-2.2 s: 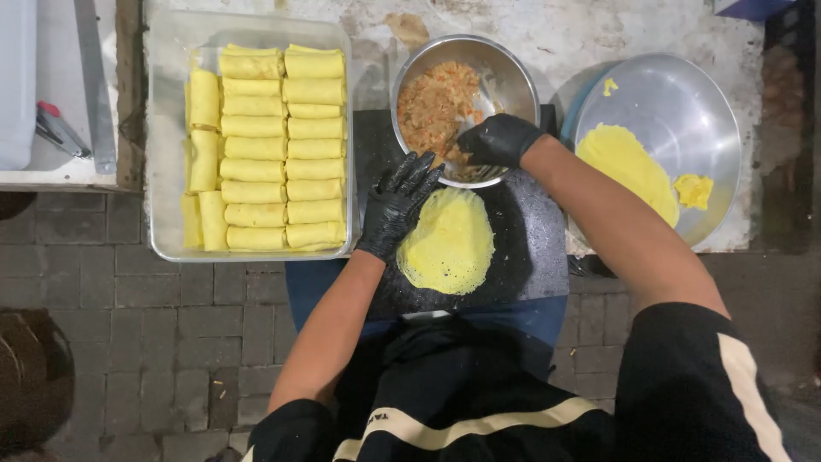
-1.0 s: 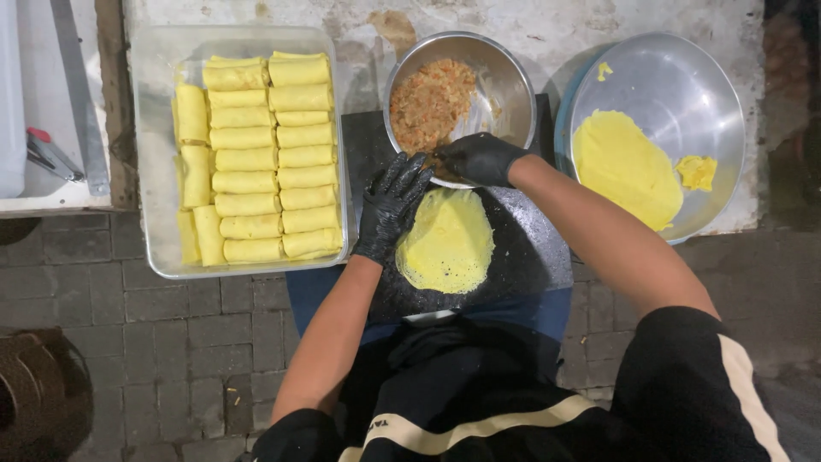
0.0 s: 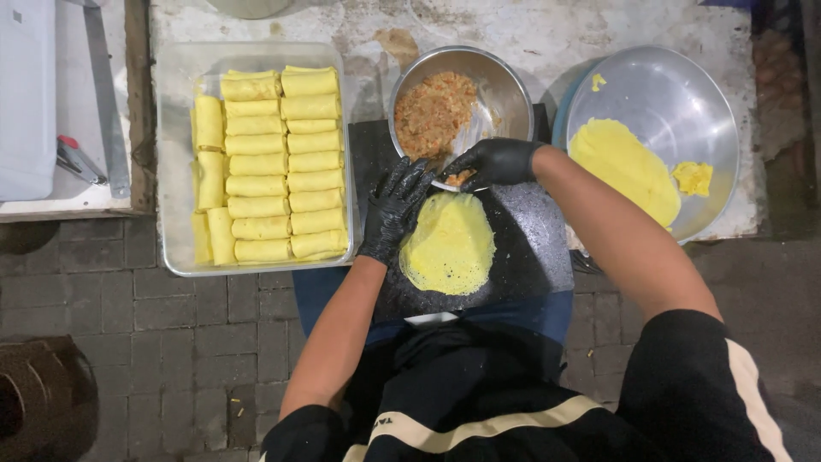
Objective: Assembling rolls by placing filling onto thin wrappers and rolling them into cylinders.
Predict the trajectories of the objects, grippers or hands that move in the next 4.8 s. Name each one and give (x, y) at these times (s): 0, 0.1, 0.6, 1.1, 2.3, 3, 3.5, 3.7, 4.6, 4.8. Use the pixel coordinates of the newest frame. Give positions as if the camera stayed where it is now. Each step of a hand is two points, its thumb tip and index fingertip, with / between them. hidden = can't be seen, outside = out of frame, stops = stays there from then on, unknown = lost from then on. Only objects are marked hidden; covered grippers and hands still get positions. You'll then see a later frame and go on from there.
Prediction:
portion of orange-brown filling: (458, 177) (459, 178) (459, 240) hidden (441, 274) (452, 274) (448, 272) (448, 272) hidden hidden
left hand: (423, 193)/(434, 174) (423, 195)/(434, 174) (437, 224)/(438, 208) (437, 277)/(443, 270) (434, 275)/(436, 262) (455, 286)/(443, 261) (448, 300)/(429, 290) (439, 290)/(427, 293) (435, 236)/(411, 229) (445, 268)/(447, 244)
right hand: (464, 198)/(447, 177) (465, 194)/(450, 175) (467, 233)/(461, 222) (443, 281)/(433, 267) (445, 282)/(447, 267) (473, 280)/(472, 267) (477, 283)/(467, 267) (469, 294)/(460, 273) (482, 250)/(482, 240) (448, 278)/(448, 264)

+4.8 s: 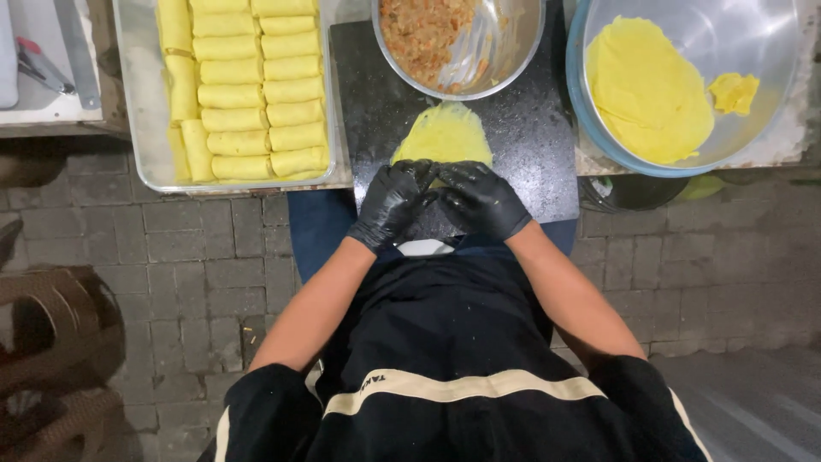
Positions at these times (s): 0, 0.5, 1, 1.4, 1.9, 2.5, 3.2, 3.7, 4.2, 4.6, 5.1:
left hand: (441, 193)/(443, 167) (427, 193)/(428, 158) (401, 183)/(413, 158) (414, 196)/(412, 166) (383, 189)/(385, 181) (420, 201)/(423, 189) (440, 189)/(445, 174) (436, 170)/(444, 155) (438, 200)/(448, 181) (444, 172)/(434, 158) (428, 151)/(426, 123)
right hand: (438, 196)/(436, 179) (442, 192)/(443, 169) (470, 192)/(469, 172) (483, 192)/(491, 182) (445, 192)/(448, 182) (441, 197)/(445, 196) (438, 192)/(434, 170) (446, 171)/(446, 130) (428, 191)/(429, 161) (435, 180)/(430, 142) (458, 146)/(488, 121)

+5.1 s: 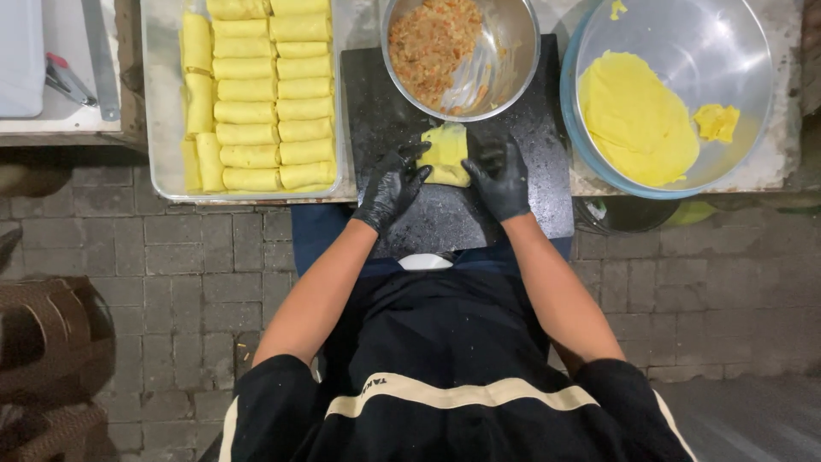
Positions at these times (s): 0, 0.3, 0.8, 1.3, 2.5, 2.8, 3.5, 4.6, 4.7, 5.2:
thin yellow wrapper: (445, 157) (445, 157) (442, 155) (443, 150) (440, 147) (441, 141) (442, 138) (437, 159) (434, 162) (437, 171)
left hand: (430, 166)/(429, 139) (445, 164)/(425, 158) (443, 160)/(431, 148) (442, 158)/(431, 150) (435, 155)/(425, 127) (428, 157)/(415, 152) (430, 148)/(431, 125) (445, 160)/(434, 127) (443, 166)/(439, 134) (453, 182)/(434, 153)
right hand: (459, 162)/(487, 139) (448, 199)/(463, 168) (454, 165)/(460, 157) (447, 176)/(449, 158) (440, 163)/(451, 139) (442, 153)/(456, 133) (445, 148)/(446, 128) (436, 172)/(445, 147) (434, 176)/(436, 153) (431, 187)/(437, 148)

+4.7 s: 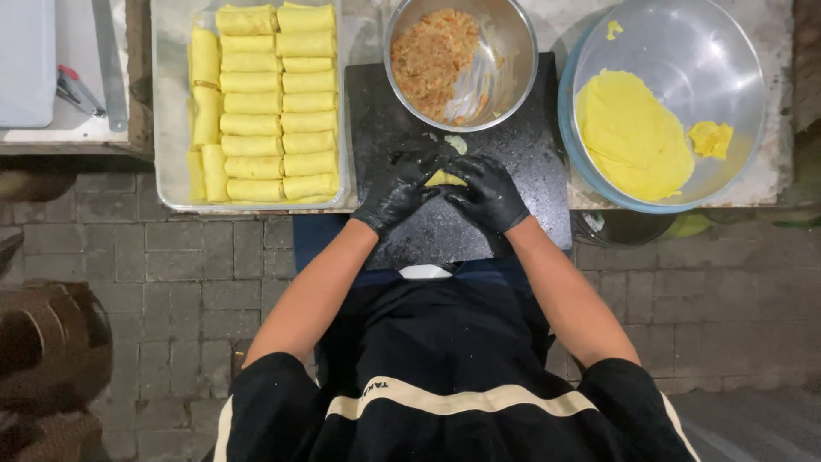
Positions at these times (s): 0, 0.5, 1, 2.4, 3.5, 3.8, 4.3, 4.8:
thin yellow wrapper: (444, 178) (446, 186) (404, 205) (242, 13) (246, 19) stops
thin yellow wrapper: (634, 135) (634, 135) (634, 135) (634, 135) (634, 135) (634, 135) (642, 138) (671, 108)
left hand: (452, 182)/(449, 152) (461, 197)/(442, 168) (425, 210)/(419, 195) (261, 54)/(267, 14) (582, 152)/(585, 140) (594, 171)/(609, 149) (608, 143)/(613, 133) (658, 78)/(662, 76)
right hand: (443, 192)/(446, 169) (439, 202)/(446, 164) (463, 213)/(469, 167) (498, 181)/(498, 159) (623, 165)/(632, 155) (622, 157)/(632, 151) (645, 144)/(658, 128) (699, 116)/(698, 101)

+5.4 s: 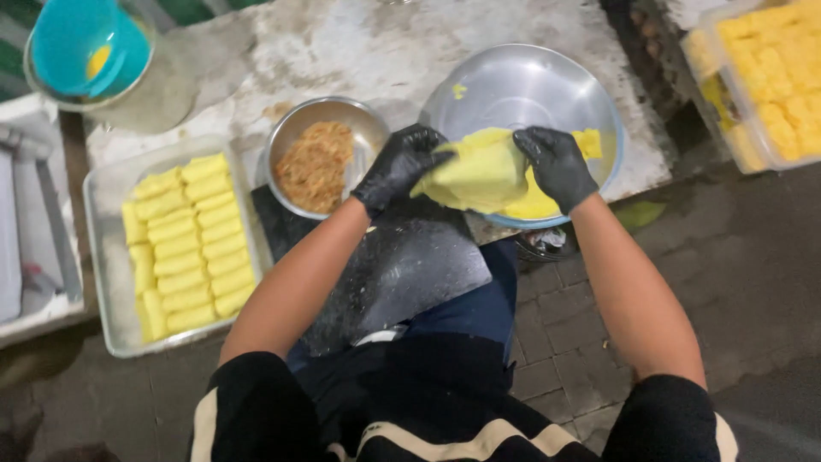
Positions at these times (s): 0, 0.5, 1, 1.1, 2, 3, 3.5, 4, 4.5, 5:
thin yellow wrapper: (477, 175) (394, 245) (322, 289) (318, 266) (325, 283) (318, 282) stops
portion of orange-brown filling: hidden hidden hidden hidden hidden hidden (358, 203) (340, 205) (313, 207) (325, 221)
left hand: (458, 156)/(452, 145) (368, 230)/(366, 228) (316, 276)/(308, 269) (307, 253)/(302, 252) (324, 327)/(314, 320) (335, 220)/(327, 216) (330, 217)/(319, 219) (330, 214)/(298, 196) (324, 214)/(276, 189) (305, 245)/(274, 228)
right hand: (519, 138)/(517, 139) (430, 217)/(425, 218) (344, 269)/(344, 252) (347, 249)/(354, 236) (384, 305)/(376, 296) (346, 170)/(341, 158) (357, 202)/(356, 192) (348, 203)/(339, 200) (332, 221)/(322, 218) (331, 216)/(325, 203)

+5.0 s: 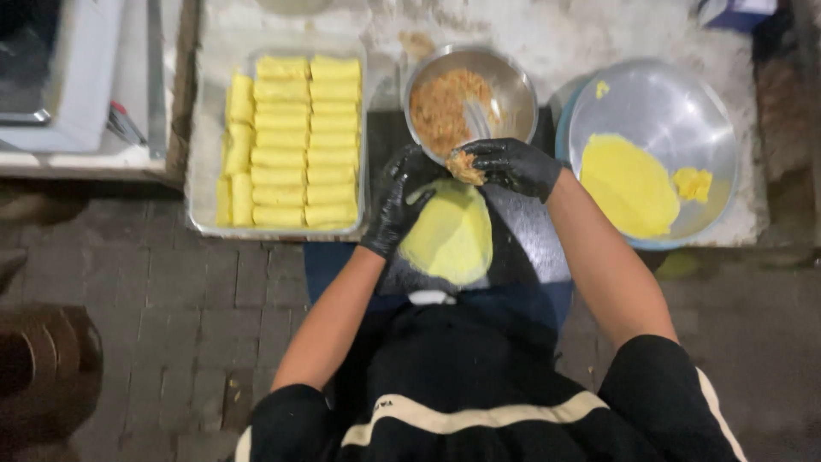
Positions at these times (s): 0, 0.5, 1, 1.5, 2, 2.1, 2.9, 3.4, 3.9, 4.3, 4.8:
thin yellow wrapper: (449, 234) (449, 234) (449, 234) (449, 234) (449, 234) (449, 234) (446, 216) (450, 209) (449, 207) (449, 206) (448, 213)
portion of orange-brown filling: (464, 167) (434, 242) (441, 251) (449, 253) (447, 251) (446, 251) (442, 246) hidden hidden hidden hidden
left hand: (435, 184)/(417, 155) (418, 235)/(421, 220) (441, 252)/(438, 242) (447, 258)/(454, 243) (401, 255)/(417, 244) (438, 255)/(434, 232) (436, 268)/(428, 269) (451, 249)/(430, 240) (438, 227)/(426, 217) (437, 236)/(436, 222) (403, 257)/(395, 247)
right hand: (471, 164)/(463, 149) (448, 255)/(440, 238) (445, 259)/(444, 244) (450, 260)/(453, 248) (478, 263)/(470, 247) (479, 263)/(469, 244) (459, 255)/(460, 239) (460, 252)/(465, 240) (462, 241)/(460, 227) (458, 248)/(457, 232) (490, 252)/(494, 247)

